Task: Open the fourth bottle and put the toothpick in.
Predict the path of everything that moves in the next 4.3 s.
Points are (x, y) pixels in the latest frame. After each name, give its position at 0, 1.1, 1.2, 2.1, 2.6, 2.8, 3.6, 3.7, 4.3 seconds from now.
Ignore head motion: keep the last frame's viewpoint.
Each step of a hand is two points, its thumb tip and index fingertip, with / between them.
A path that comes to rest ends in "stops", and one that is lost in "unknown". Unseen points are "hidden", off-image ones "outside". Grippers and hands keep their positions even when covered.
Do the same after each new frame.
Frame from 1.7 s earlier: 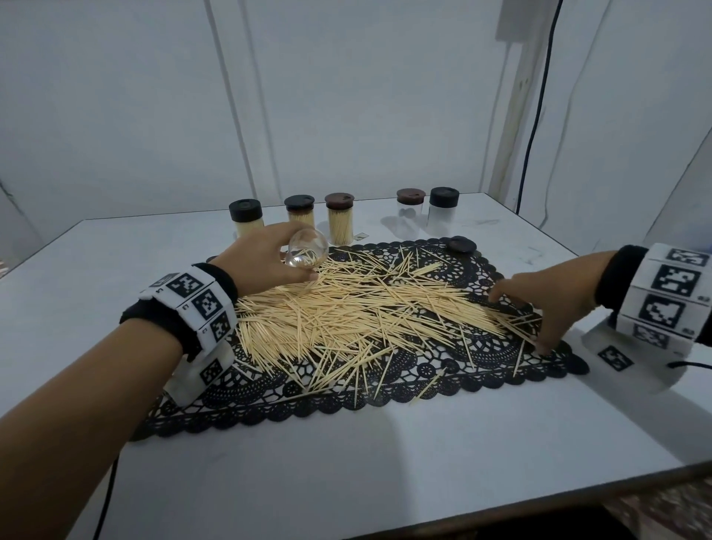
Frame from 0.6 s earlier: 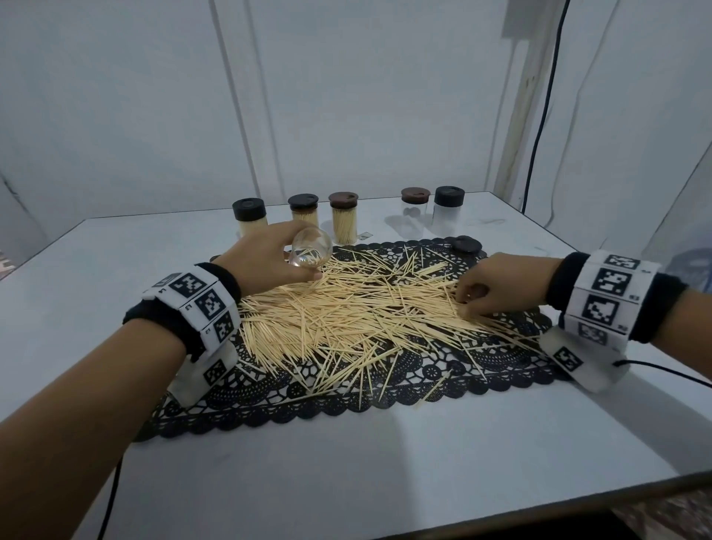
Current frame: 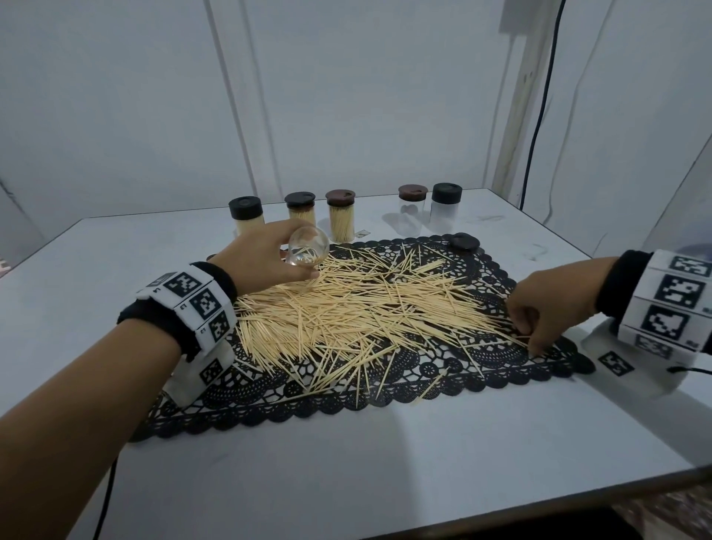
small pinch of toothpicks: (523, 334) (510, 320) (503, 321) (499, 283) (387, 219) (322, 204) hidden hidden hidden
left hand: (322, 272)/(320, 232) (321, 272)/(318, 234) (321, 273)/(318, 235) (321, 271)/(318, 232) (321, 273)/(317, 232) (322, 272)/(316, 233) (316, 262)/(306, 230) stops
right hand: (522, 354)/(524, 336) (505, 325)/(506, 321) (500, 324)/(502, 322) (499, 281)/(515, 284) (385, 227)/(372, 218) (321, 209)/(314, 209) (342, 338)/(340, 299) (335, 333)/(340, 297) (326, 303)/(329, 265)

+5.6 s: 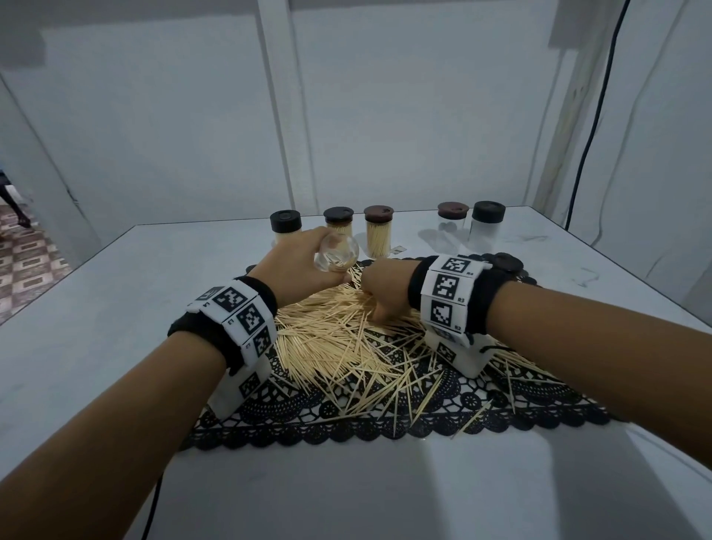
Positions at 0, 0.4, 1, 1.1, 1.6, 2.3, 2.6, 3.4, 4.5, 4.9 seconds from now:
clear open plastic bottle: (336, 253) (336, 253) (331, 248) (331, 249) (348, 268) (346, 282) (346, 283) (342, 272) stops
bunch of toothpicks: (365, 294) (371, 303) (398, 271) (397, 249) (357, 180) (353, 256) (349, 267) (344, 270) stops
left hand: (352, 275)/(342, 237) (354, 274)/(341, 236) (347, 263)/(332, 238) (347, 267)/(332, 241) (364, 291)/(352, 267) (367, 300)/(356, 282) (365, 300)/(360, 275) (364, 286)/(355, 257) (362, 286)/(352, 264) (360, 286)/(349, 265)
right hand: (362, 315)/(371, 294) (369, 312)/(388, 305) (397, 284)/(412, 282) (400, 271)/(411, 273) (348, 201)/(351, 208) (343, 267)/(350, 276) (346, 265)/(349, 256) (349, 253)/(339, 243) (345, 251)/(342, 252) (341, 259)/(339, 253)

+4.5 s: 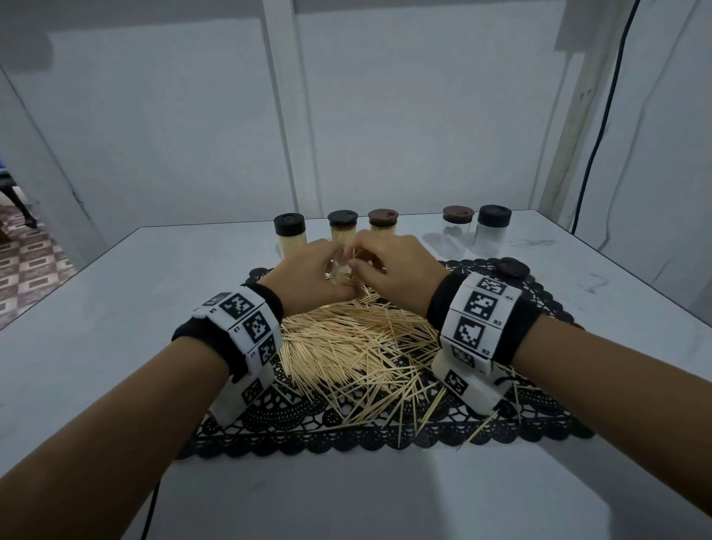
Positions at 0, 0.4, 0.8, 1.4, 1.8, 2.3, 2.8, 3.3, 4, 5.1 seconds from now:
clear open plastic bottle: (343, 271) (344, 273) (343, 268) (346, 262) (342, 255) (341, 253) (341, 253) (340, 253) (340, 254) (344, 266)
bunch of toothpicks: hidden hidden hidden hidden hidden hidden hidden hidden (368, 314) (395, 228)
left hand: (367, 291)/(356, 269) (364, 291)/(353, 270) (363, 286)/(359, 255) (361, 286)/(359, 245) (356, 274)/(345, 232) (356, 271)/(343, 231) (355, 272)/(344, 233) (356, 273)/(345, 233) (356, 273)/(345, 233) (361, 284)/(347, 256)
right hand: (350, 256)/(346, 256) (345, 264)/(343, 258) (362, 255)/(343, 260) (364, 275)/(339, 266) (389, 248)/(381, 255) (381, 282)/(390, 282) (379, 307)/(377, 304) (341, 357)/(383, 332) (357, 337)/(361, 315) (388, 250)/(391, 248)

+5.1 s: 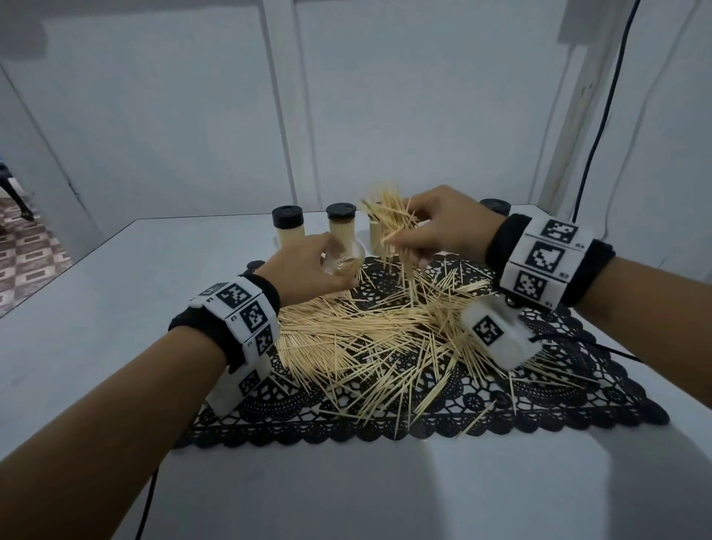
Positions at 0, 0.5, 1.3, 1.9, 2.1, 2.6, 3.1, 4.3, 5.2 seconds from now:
clear open plastic bottle: (343, 258) (349, 269) (348, 276) (348, 280) (347, 278) (346, 275) (346, 272) (349, 273) (348, 263)
bunch of toothpicks: (394, 220) (360, 204) (364, 237) (363, 250) (361, 254) (362, 255) (366, 259) (359, 270) (351, 257)
left hand: (359, 277)/(345, 249) (369, 286)/(350, 264) (370, 292)/(355, 268) (369, 291)/(353, 273) (363, 287)/(353, 274) (369, 286)/(354, 264) (364, 292)/(351, 259) (365, 295)/(354, 259) (367, 282)/(359, 254)
right hand: (387, 242)/(390, 240) (352, 213)/(353, 212) (348, 249)/(356, 256) (359, 250)/(363, 253) (359, 258)/(361, 257) (364, 256)/(365, 255) (374, 260)/(362, 262) (373, 249)/(361, 248) (358, 241)/(352, 238)

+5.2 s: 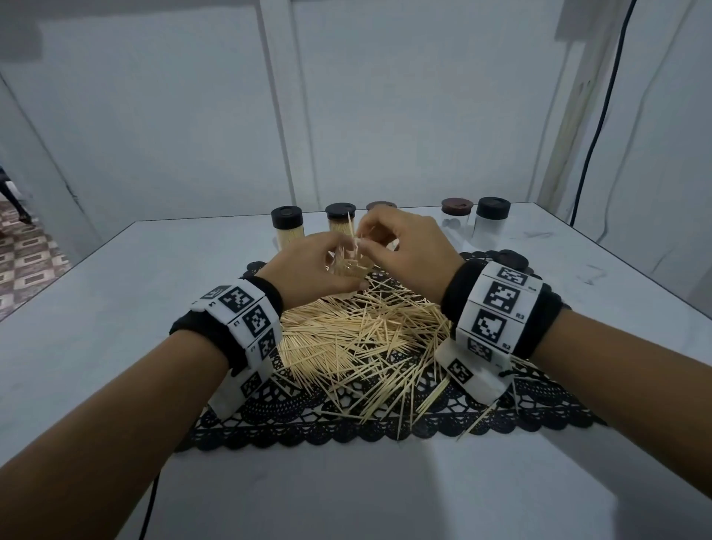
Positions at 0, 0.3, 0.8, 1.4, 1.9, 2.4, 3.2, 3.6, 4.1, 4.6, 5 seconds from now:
clear open plastic bottle: (348, 263) (346, 261) (345, 260) (346, 251) (347, 251) (341, 244) stops
left hand: (368, 282)/(359, 254) (368, 279)/(355, 255) (366, 281)/(357, 249) (364, 266)/(356, 228) (362, 270)/(359, 226) (355, 262)/(346, 222) stops
right hand: (358, 241)/(352, 238) (353, 239)/(346, 235) (360, 246)/(349, 247) (368, 248)/(351, 238) (381, 255)/(344, 234) (389, 233)/(374, 235) (382, 336)/(372, 303) (380, 338)/(362, 318) (390, 302)/(375, 299) (377, 299)/(365, 297) (373, 359)/(368, 314)

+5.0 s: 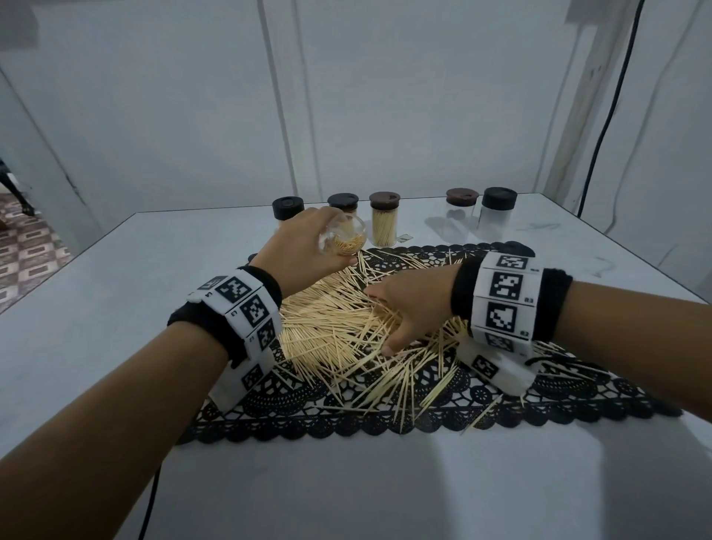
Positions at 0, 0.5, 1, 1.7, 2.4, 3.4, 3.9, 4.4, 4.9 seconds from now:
clear open plastic bottle: (343, 235) (343, 235) (344, 235) (342, 234) (342, 239) (348, 268) (349, 270) (349, 264) (347, 257)
bunch of toothpicks: hidden (388, 313) (376, 315) (371, 309) (392, 221) (354, 231) (352, 257) (351, 251) (344, 246)
left hand: (358, 256)/(347, 216) (358, 256)/(346, 216) (357, 255)/(347, 216) (356, 255)/(345, 215) (358, 262)/(341, 230) (374, 279)/(359, 261) (374, 282)/(357, 266) (372, 278)/(360, 253) (369, 271)/(356, 250)
right hand: (376, 352)/(371, 306) (389, 325)/(359, 287) (367, 331)/(391, 315) (369, 318)/(385, 309) (383, 241)/(385, 243) (339, 247)/(348, 244) (352, 243)/(359, 243) (358, 229)/(352, 231) (352, 231)/(345, 228)

